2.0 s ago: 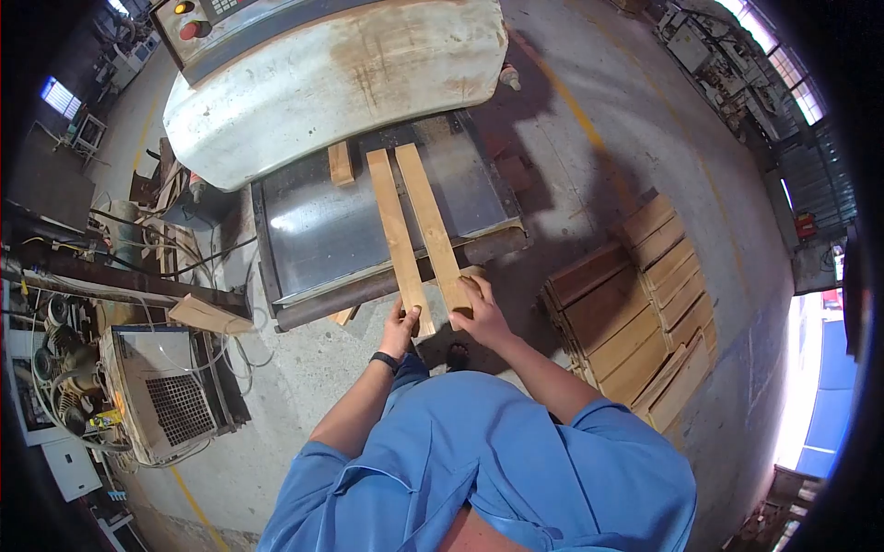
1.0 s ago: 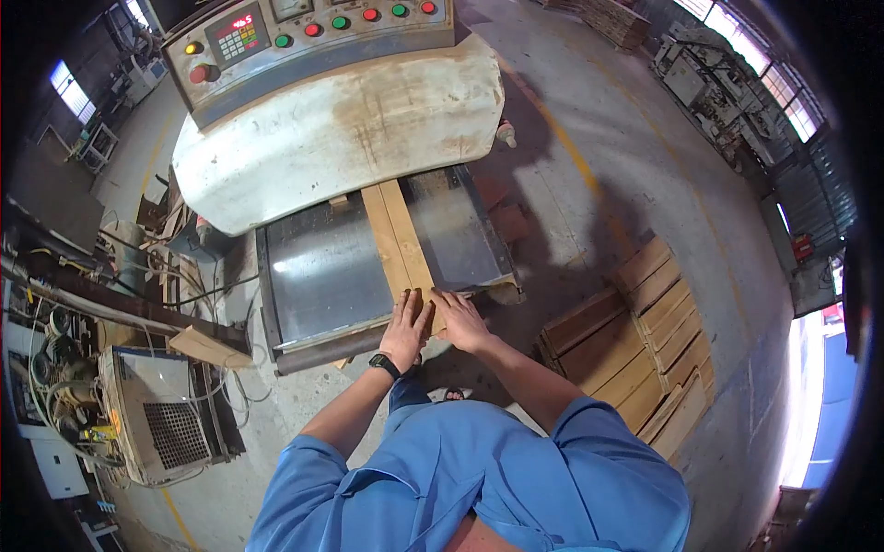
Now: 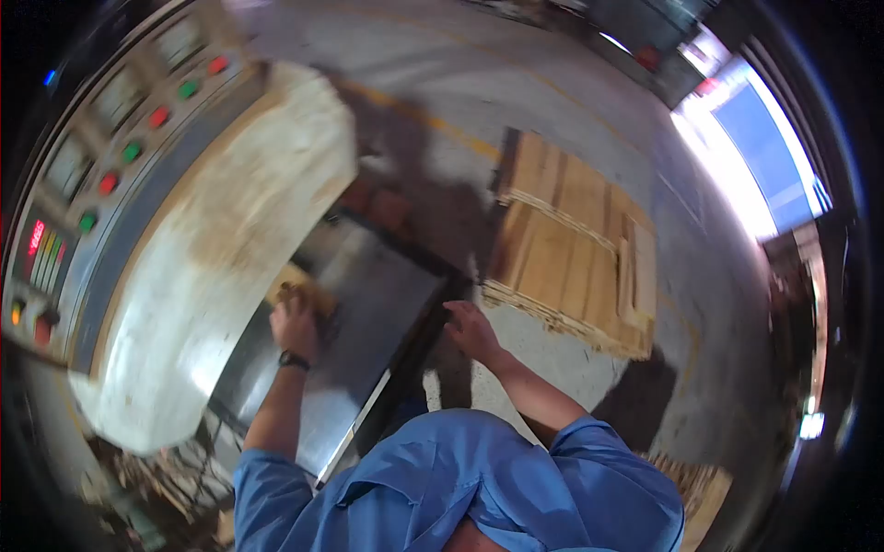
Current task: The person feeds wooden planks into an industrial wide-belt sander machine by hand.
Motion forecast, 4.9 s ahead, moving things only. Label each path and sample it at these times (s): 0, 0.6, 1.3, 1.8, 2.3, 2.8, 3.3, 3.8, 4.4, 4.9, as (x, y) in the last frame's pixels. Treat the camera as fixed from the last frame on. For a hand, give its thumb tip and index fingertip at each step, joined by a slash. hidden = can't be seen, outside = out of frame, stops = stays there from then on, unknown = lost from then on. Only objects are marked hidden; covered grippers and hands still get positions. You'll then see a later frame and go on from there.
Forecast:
left hand: (307, 314)/(307, 293) (502, 395)/(513, 376) outside outside outside outside outside outside outside outside
right hand: (448, 328)/(446, 306) (549, 462)/(554, 449) outside outside outside outside outside outside unknown

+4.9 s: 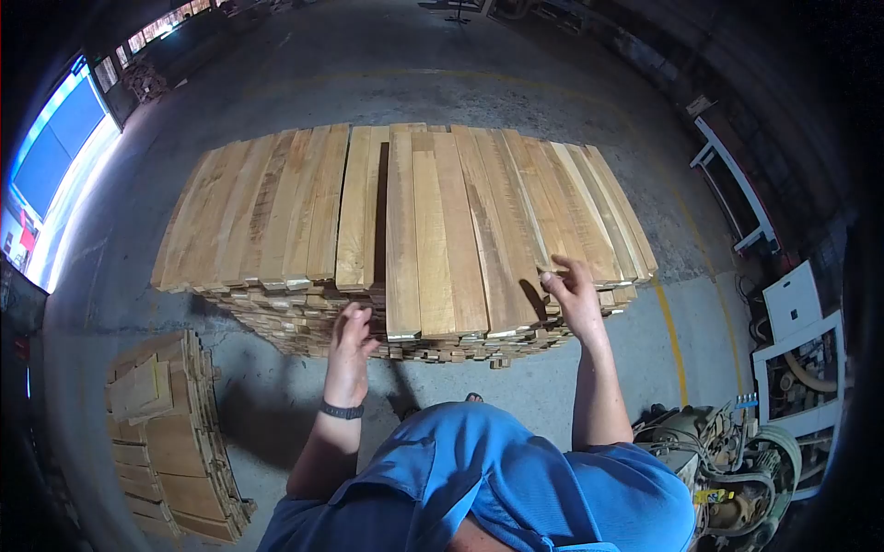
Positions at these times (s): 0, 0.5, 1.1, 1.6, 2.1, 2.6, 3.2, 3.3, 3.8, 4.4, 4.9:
brown-edged wooden plank: (401, 232) (407, 256) (421, 295) (388, 410) (501, 481) outside outside stops
yellowish wooden plank: (431, 232) (438, 258) (454, 291) (427, 393) (512, 430) outside outside stops
reddish wooden plank: (461, 232) (470, 257) (482, 283) (458, 355) (498, 376) outside outside outside outside outside outside
dark-streaked wooden plank: (492, 229) (501, 256) (512, 279) (497, 344) (604, 353) outside outside outside outside outside outside
tan wooden plank: (518, 226) (526, 253) (530, 268) (510, 291) (503, 297) outside outside outside outside outside outside
left hand: (354, 314)/(358, 306) (401, 321)/(414, 313) (420, 347)/(433, 332) (418, 475)/(389, 416) (591, 487)/(511, 491) outside outside outside outside outside outside
right hand: (545, 277)/(555, 260) (543, 319)/(535, 304) (566, 312)/(528, 306) (575, 350)/(513, 340) (571, 295)/(523, 334) (478, 506)/(466, 540) outside outside outside outside outside

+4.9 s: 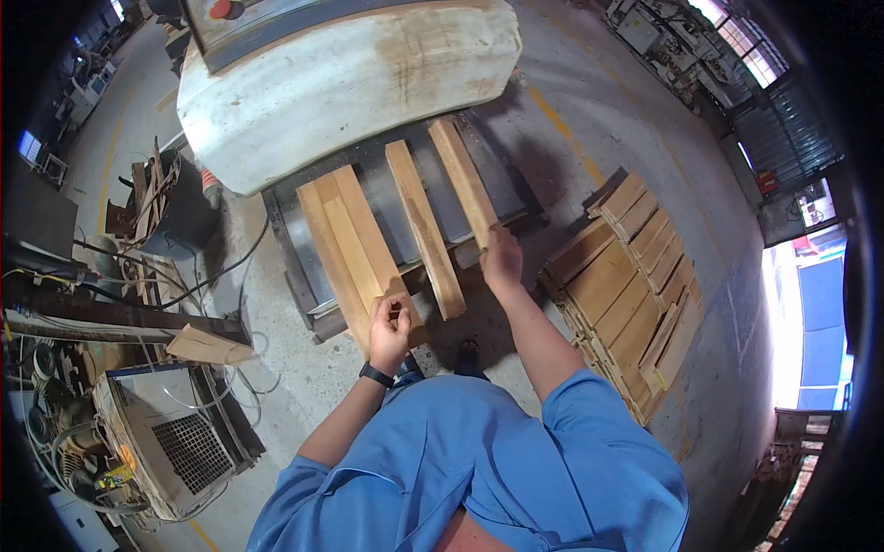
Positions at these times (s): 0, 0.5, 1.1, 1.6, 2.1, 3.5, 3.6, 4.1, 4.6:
dark-streaked wooden plank: (424, 228) (432, 225) (444, 231) (436, 223) (438, 219) (422, 212) (421, 205) (395, 171) (384, 164)
tan wooden plank: (467, 186) (483, 203) (515, 217) (507, 192) (485, 198) (471, 190) (462, 185) (418, 153) (401, 145)
left hand: (405, 311)/(403, 296) (454, 298)/(428, 282) (456, 285)/(474, 273) (432, 279)/(455, 264) (431, 275)/(456, 262) (454, 271)/(441, 264) (451, 268)/(435, 259) (416, 251)/(404, 240) (365, 272)/(354, 260)
right hand: (484, 252)/(493, 231) (497, 264)/(490, 262) (526, 261)/(514, 265) (518, 263)/(521, 239) (509, 251)/(515, 230) (493, 290)/(483, 259) (488, 284)/(477, 255) (424, 215)/(413, 188) (406, 193)/(397, 168)

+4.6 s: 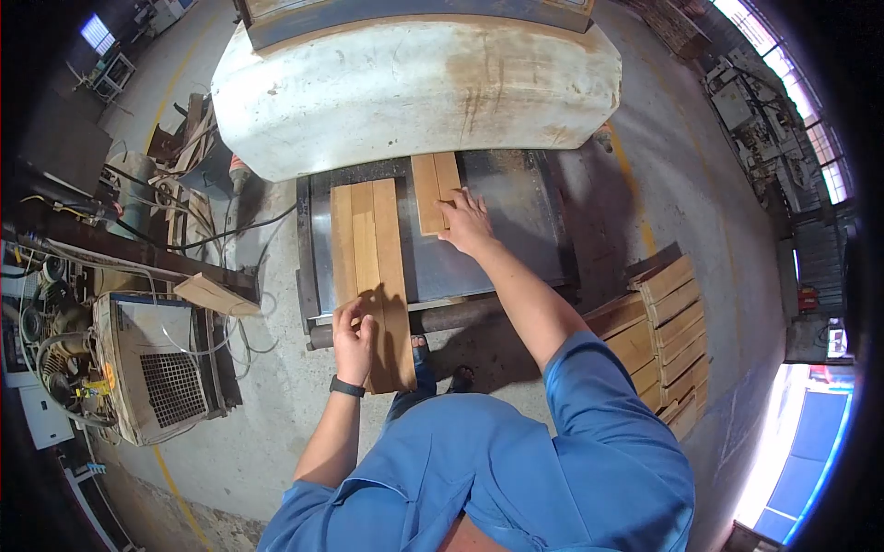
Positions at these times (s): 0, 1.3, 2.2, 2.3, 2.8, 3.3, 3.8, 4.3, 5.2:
brown-edged wooden plank: (344, 283) (344, 283) (360, 296) (367, 296) (410, 275) (417, 279) (408, 275) (411, 281) (409, 273)
yellowish wooden plank: (367, 283) (367, 283) (383, 290) (390, 288) (433, 271) (439, 276) (455, 272) (469, 270) (468, 271)
reddish wooden plank: (392, 280) (392, 280) (408, 284) (415, 281) (461, 269) (470, 272) (479, 268) (492, 269) (492, 269)
dark-streaked wooden plank: (427, 195) (431, 172) hidden hidden hidden hidden hidden hidden hidden
left hand: (368, 318)/(361, 301) (410, 507)/(402, 503) (380, 360)/(380, 352) (404, 355)/(396, 347) (441, 349)/(429, 344) (450, 361)/(435, 354) (413, 328)/(411, 332) (437, 352)/(412, 338) (414, 329)/(396, 321)
right hand: (442, 235)/(440, 203) (448, 374)/(450, 367) (424, 347)/(438, 335) (437, 340)/(439, 335) (472, 343)/(488, 334) (486, 356)/(496, 342) (493, 325)/(492, 326) (502, 322)/(496, 323) (502, 323)/(497, 325)

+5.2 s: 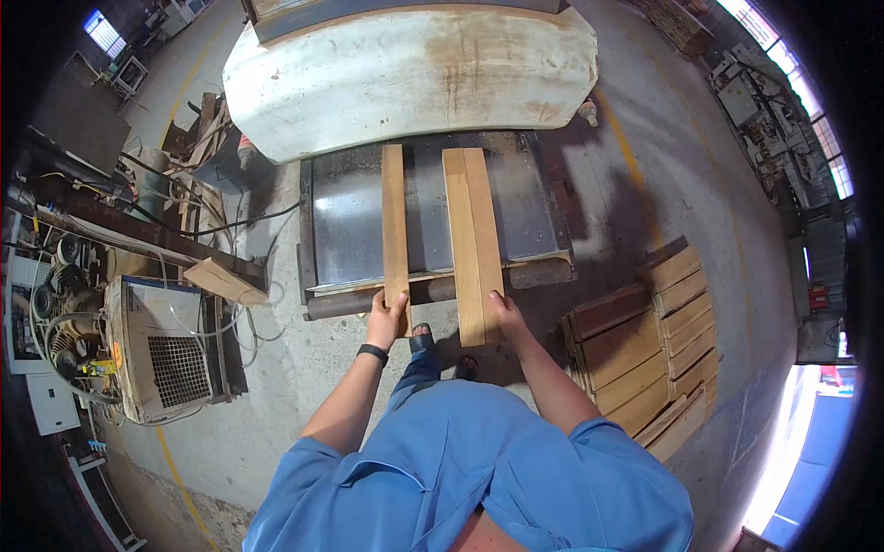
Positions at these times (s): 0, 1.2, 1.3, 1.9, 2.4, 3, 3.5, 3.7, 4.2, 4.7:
brown-edged wooden plank: (395, 237) (399, 164) (397, 165) (405, 162) (405, 162) (405, 162) hidden hidden hidden hidden
yellowish wooden plank: (461, 246) (461, 243) (461, 242) (458, 235) (440, 245) (441, 246) (446, 241) (446, 245) (439, 200) (434, 171)
reddish wooden plank: (485, 244) (484, 242) (483, 241) (485, 235) (505, 224) (483, 237) (469, 240) (469, 240) (462, 192) (454, 158)
left hand: (403, 296)/(388, 290) (406, 220)/(406, 190) (406, 215)/(401, 190) (458, 309)/(446, 301) (445, 301)/(428, 296) (450, 309)/(437, 295) (462, 324)/(442, 294) (453, 325)/(440, 300) (429, 311)/(427, 299) (412, 297)/(411, 287)
right hand: (491, 293)/(489, 297) (487, 292)/(486, 297) (486, 288)/(483, 293) (476, 312)/(480, 301) (502, 309)/(529, 281) (494, 310)/(498, 287) (471, 322)/(489, 294) (466, 350)/(461, 310) (456, 261)/(449, 229) (439, 192)/(433, 162)

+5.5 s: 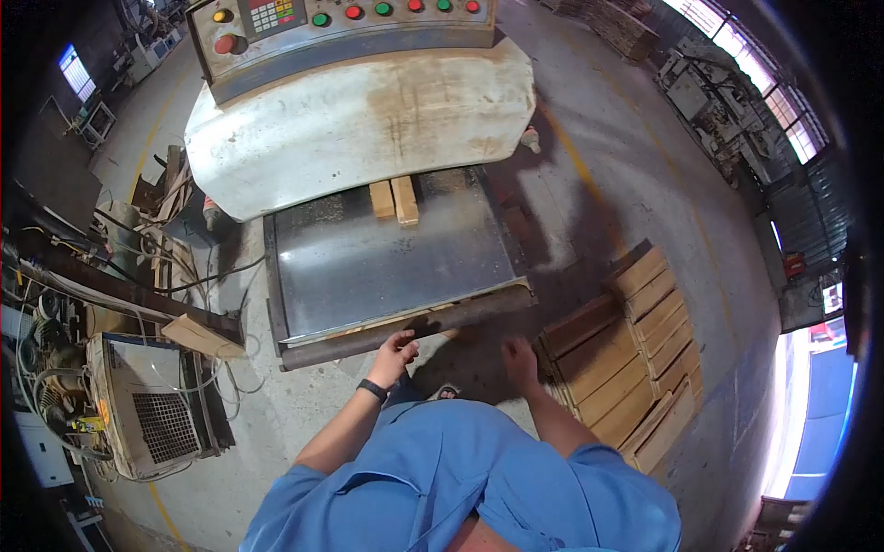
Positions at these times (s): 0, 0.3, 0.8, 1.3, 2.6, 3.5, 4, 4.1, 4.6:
left hand: (416, 344)/(413, 334) (426, 293)/(426, 288) (457, 249)/(462, 251) (524, 401)/(526, 405) outside outside stops
right hand: (505, 347)/(506, 340) (519, 457)/(522, 454) (490, 427)/(497, 424) (443, 494)/(450, 495) outside outside outside stops

